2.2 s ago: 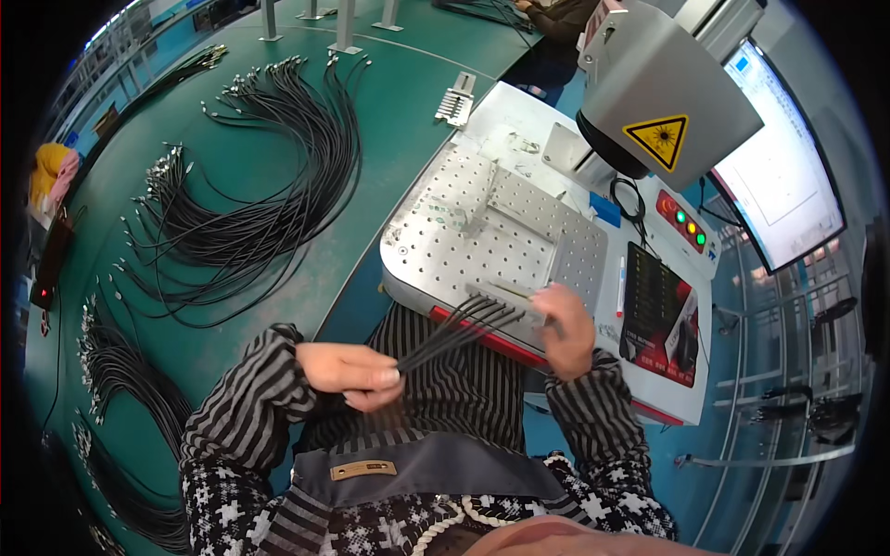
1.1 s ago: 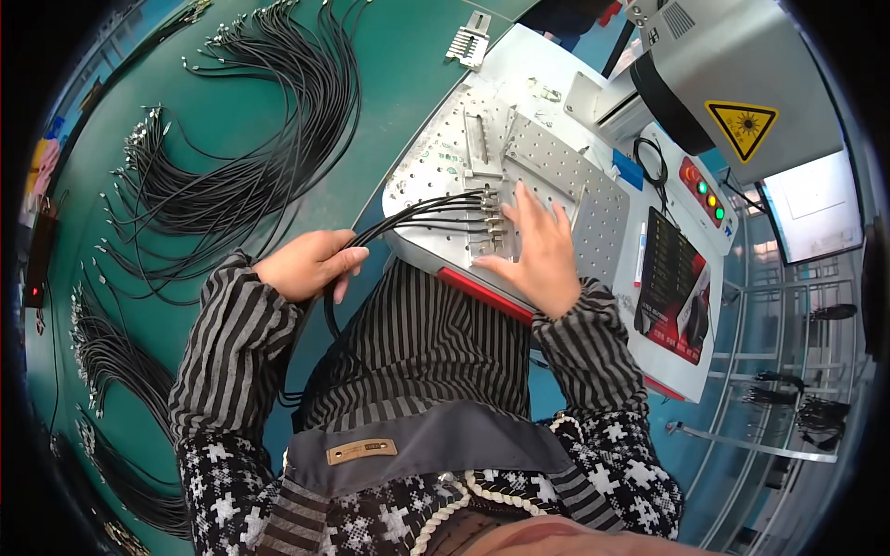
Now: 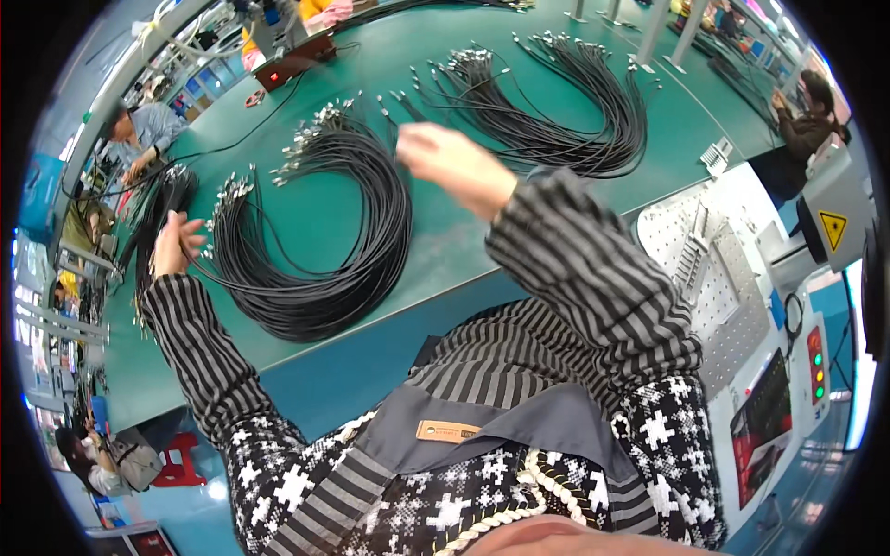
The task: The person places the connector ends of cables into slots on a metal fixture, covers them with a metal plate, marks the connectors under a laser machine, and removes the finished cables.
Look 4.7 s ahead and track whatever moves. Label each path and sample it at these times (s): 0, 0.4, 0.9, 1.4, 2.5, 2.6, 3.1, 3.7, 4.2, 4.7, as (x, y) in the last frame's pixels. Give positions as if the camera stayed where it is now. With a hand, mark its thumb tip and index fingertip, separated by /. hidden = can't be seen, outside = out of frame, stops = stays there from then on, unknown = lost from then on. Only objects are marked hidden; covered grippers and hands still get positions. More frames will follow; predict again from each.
bunch of black cables: hidden hidden hidden hidden (648, 269) (655, 290) (686, 307) (685, 275) (678, 284) (677, 280)
left hand: (170, 213)/(186, 218) (379, 101)/(387, 92) (560, 162)/(547, 145) (555, 147)/(550, 139) (534, 288)/(552, 273) (597, 154)/(605, 132) (688, 115)/(701, 125) (718, 172)/(726, 183) (694, 205)/(691, 215) (695, 201)/(701, 208)
right hand: (399, 149)/(399, 140) (555, 244)/(547, 231) (693, 286)/(686, 281) (696, 285)/(689, 278) (678, 184)/(662, 179) (652, 216)/(639, 216) (680, 245)/(669, 233) (688, 218)/(685, 203) (687, 230)/(669, 232) (705, 223)/(684, 215)

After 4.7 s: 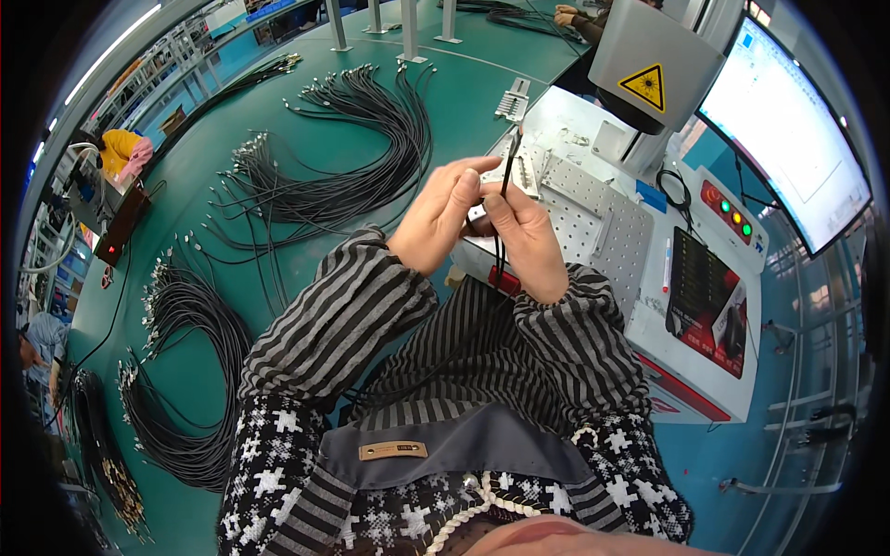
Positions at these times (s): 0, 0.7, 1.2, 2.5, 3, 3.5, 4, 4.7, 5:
bunch of black cables: (499, 264) (483, 264) (490, 260) (551, 267) (510, 288) (470, 348) (541, 255) (338, 110) (378, 142)
left hand: (473, 176)/(491, 174) (461, 178)/(467, 172) (476, 185)/(491, 171) (504, 233)/(537, 236) (464, 265)/(480, 284) (309, 224)/(331, 223) (554, 215)/(569, 219) (514, 204)/(507, 200) (502, 251)/(498, 245)
right hand: (495, 191)/(473, 196) (484, 222)/(464, 210) (482, 223)/(466, 233) (770, 329)/(776, 332) (780, 383)/(781, 389) (770, 376)/(770, 378) (568, 239)/(532, 265) (536, 263)/(538, 254) (540, 270)/(542, 260)

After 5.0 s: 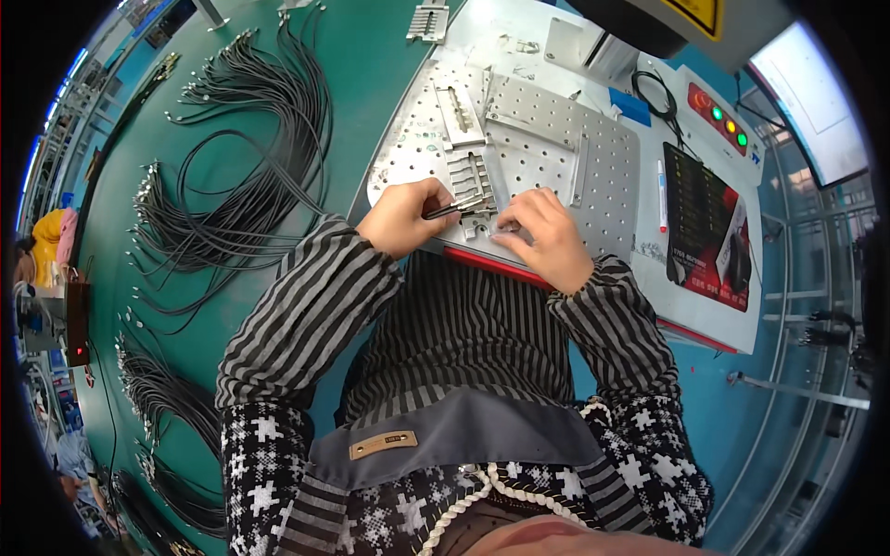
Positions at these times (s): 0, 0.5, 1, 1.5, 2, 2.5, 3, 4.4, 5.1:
left hand: (450, 223)/(444, 216) (451, 226)/(442, 219) (457, 213)/(449, 204) (454, 209)/(448, 199) (455, 199)/(450, 192) (457, 193)/(449, 185) (450, 187)/(446, 177) (444, 178)/(449, 164) (451, 97)/(445, 86)
right hand: (505, 237)/(505, 226) (502, 240)/(496, 220) (497, 236)/(495, 218) (493, 244)/(487, 211) (488, 241)/(482, 204) (477, 241)/(478, 193) (471, 236)/(476, 188) (469, 216)/(472, 176) (488, 195)/(477, 176)

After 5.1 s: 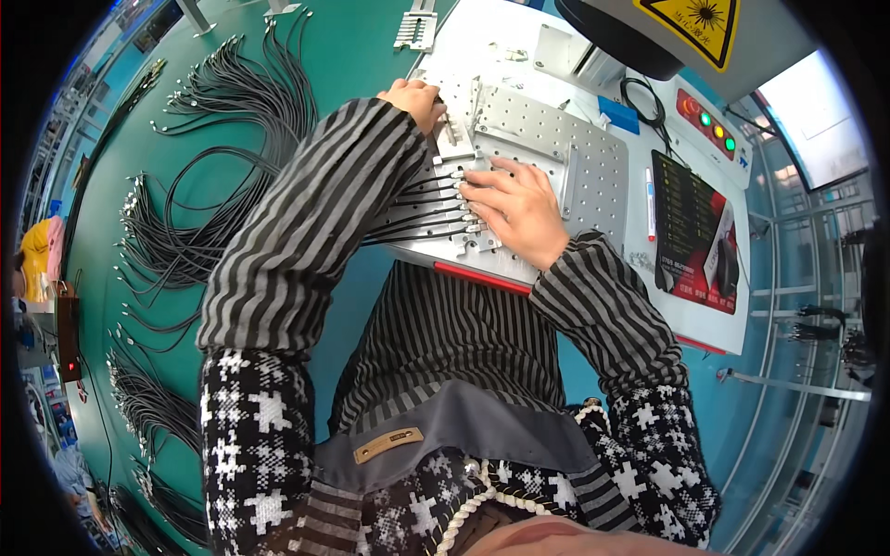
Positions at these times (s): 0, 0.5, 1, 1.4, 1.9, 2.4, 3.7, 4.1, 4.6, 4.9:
bunch of black cables: (229, 152) (227, 151) (233, 154) (415, 278) (483, 306) (471, 310) (473, 299) stops
slotted metal fixture with hinged cover plate: (464, 199) (466, 201) (471, 201) (499, 180) (521, 159) stops
white marker pen with red cap: (649, 204) (649, 204) (649, 204) (649, 204) (649, 204) (651, 191) (602, 165) (638, 188) (637, 198) (636, 203)
left hand: (438, 106)/(432, 94) (443, 64)/(448, 59) (403, 163)/(397, 160) (423, 299)/(392, 272) (489, 276)/(484, 307) stops
right hand: (477, 208)/(465, 189) (473, 215)/(465, 193) (488, 222)/(494, 186) (525, 219)/(538, 176) (550, 192)/(568, 149) (652, 209)/(659, 190) (610, 159)/(599, 162) (634, 201)/(632, 187) (632, 199)/(638, 183) (591, 175)/(590, 161)

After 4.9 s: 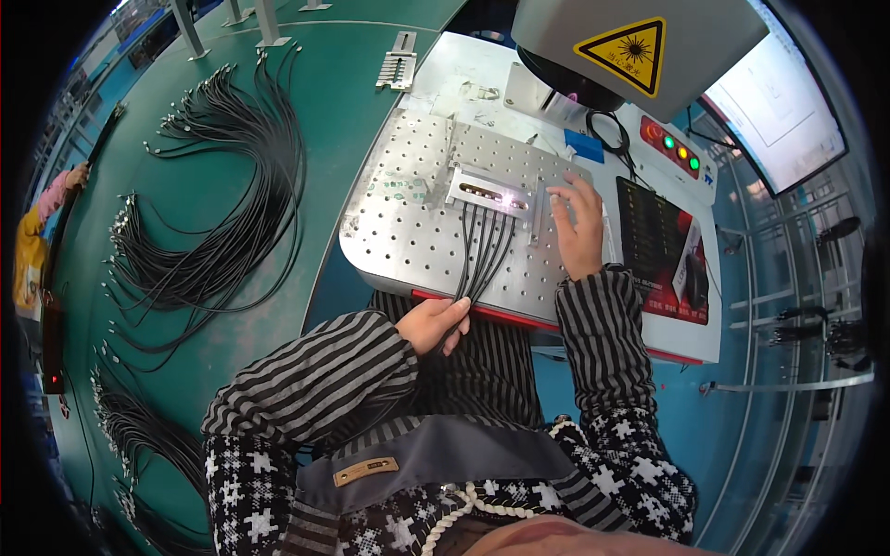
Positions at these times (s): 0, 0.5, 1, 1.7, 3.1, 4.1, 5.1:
bunch of black cables: (448, 322) (437, 321) (399, 384) (419, 342) (453, 313) hidden (435, 330)
slotted metal fixture with hinged cover plate: (492, 195) (486, 197) (485, 267) (440, 194) (491, 196) (491, 196) (481, 219)
left hand: (462, 299)/(460, 332) (450, 299)/(447, 332) (411, 352)/(396, 398) (421, 298)/(434, 340) (465, 291)/(463, 318) unknown
right hand: (556, 205)/(555, 192) (527, 231)/(527, 207) (515, 315)/(518, 289) (417, 216)/(413, 207) (531, 207)/(544, 181) (570, 200)/(562, 194) (508, 260)/(510, 228)

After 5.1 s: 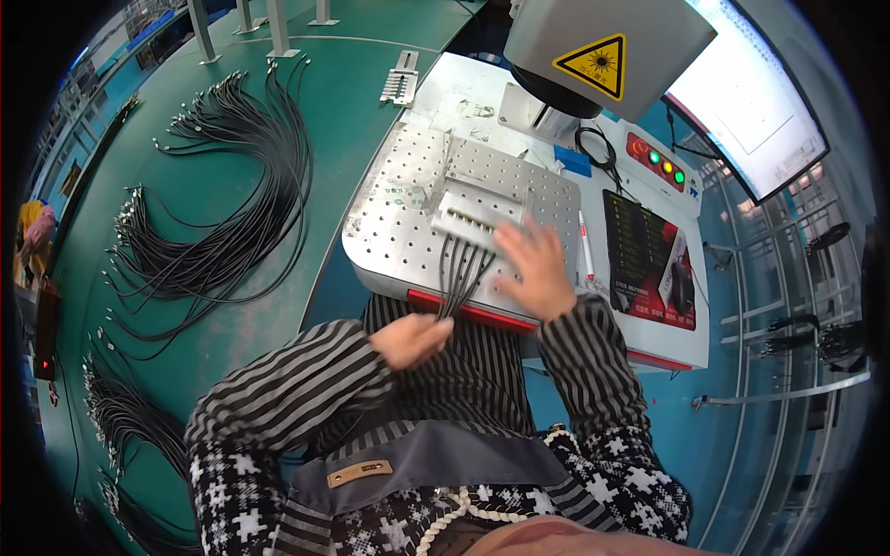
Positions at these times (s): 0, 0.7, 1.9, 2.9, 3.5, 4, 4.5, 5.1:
bunch of black cables: (431, 331) (344, 297) (306, 290) (211, 506) hidden hidden hidden hidden
slotted metal fixture with hinged cover plate: (477, 224) (458, 239) (450, 241) stops
left hand: (450, 325)/(434, 353) (351, 275)/(337, 313) (239, 152)/(272, 191) (86, 472)/(82, 461) (282, 241)/(267, 227) (254, 232)/(248, 221) (247, 226)/(233, 218) (244, 210)/(236, 215)
right hand: (502, 264)/(504, 233) (442, 209)/(430, 199) (339, 334)/(319, 297) (274, 315)/(268, 309) (513, 210)/(503, 209) (500, 219)/(493, 219) (494, 226)/(491, 228) (491, 230)/(488, 233)

